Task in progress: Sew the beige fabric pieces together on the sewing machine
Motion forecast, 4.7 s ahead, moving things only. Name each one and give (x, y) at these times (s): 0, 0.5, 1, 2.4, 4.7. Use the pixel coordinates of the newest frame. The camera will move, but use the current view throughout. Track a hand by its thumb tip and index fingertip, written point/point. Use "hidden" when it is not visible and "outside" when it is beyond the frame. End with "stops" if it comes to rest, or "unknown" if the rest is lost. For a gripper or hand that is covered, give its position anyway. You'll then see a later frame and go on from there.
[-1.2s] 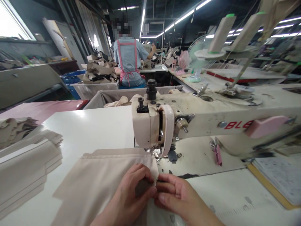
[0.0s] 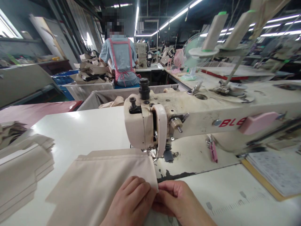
beige fabric panel with stitched hem: (104, 187) (104, 189) (101, 185) (117, 189) (125, 162)
left hand: (154, 198)/(157, 194) (153, 196)/(156, 197) (141, 171)/(146, 163) (148, 196)/(155, 178) (140, 189)/(152, 184)
right hand: (149, 194)/(146, 196) (158, 197)/(153, 188) (157, 196)/(150, 194) (156, 195)/(151, 182) (158, 192)/(151, 183)

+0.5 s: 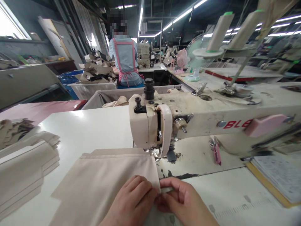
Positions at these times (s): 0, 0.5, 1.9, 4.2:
beige fabric panel with stitched hem: (108, 186) (105, 182) (121, 187) (128, 161)
left hand: (156, 196)/(158, 197) (143, 171)/(148, 163) (150, 196)/(158, 178) (142, 188)/(154, 184)
right hand: (161, 196)/(155, 188) (160, 196)/(152, 194) (159, 194)/(154, 181) (160, 192)/(153, 183)

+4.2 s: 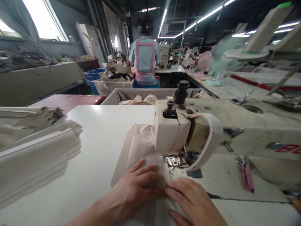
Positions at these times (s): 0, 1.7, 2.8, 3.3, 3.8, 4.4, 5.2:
beige fabric panel with stitched hem: (140, 162) (127, 182) (119, 176) (118, 173) (119, 169) (120, 168) (118, 154)
right hand: (173, 205)/(166, 193) (169, 190)/(165, 179) (177, 190)/(164, 170) (175, 186)/(164, 172) (175, 185)/(164, 174) (178, 203)/(165, 188) (179, 188)/(166, 176)

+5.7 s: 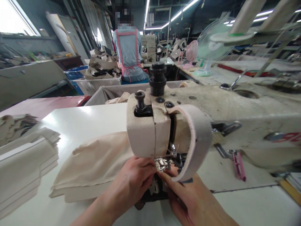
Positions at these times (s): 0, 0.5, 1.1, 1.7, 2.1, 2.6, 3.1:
left hand: (153, 171)/(154, 180) (152, 168)/(156, 171) (152, 167)/(157, 173) (152, 165)/(154, 171) (151, 162)/(152, 170) (149, 163)/(153, 168) (149, 155)/(151, 161)
right hand: (177, 191)/(157, 174) (176, 189)/(156, 169) (177, 187)/(157, 168) (177, 184)/(157, 168) (178, 184)/(157, 166) (175, 183)/(156, 165) (180, 183)/(161, 171)

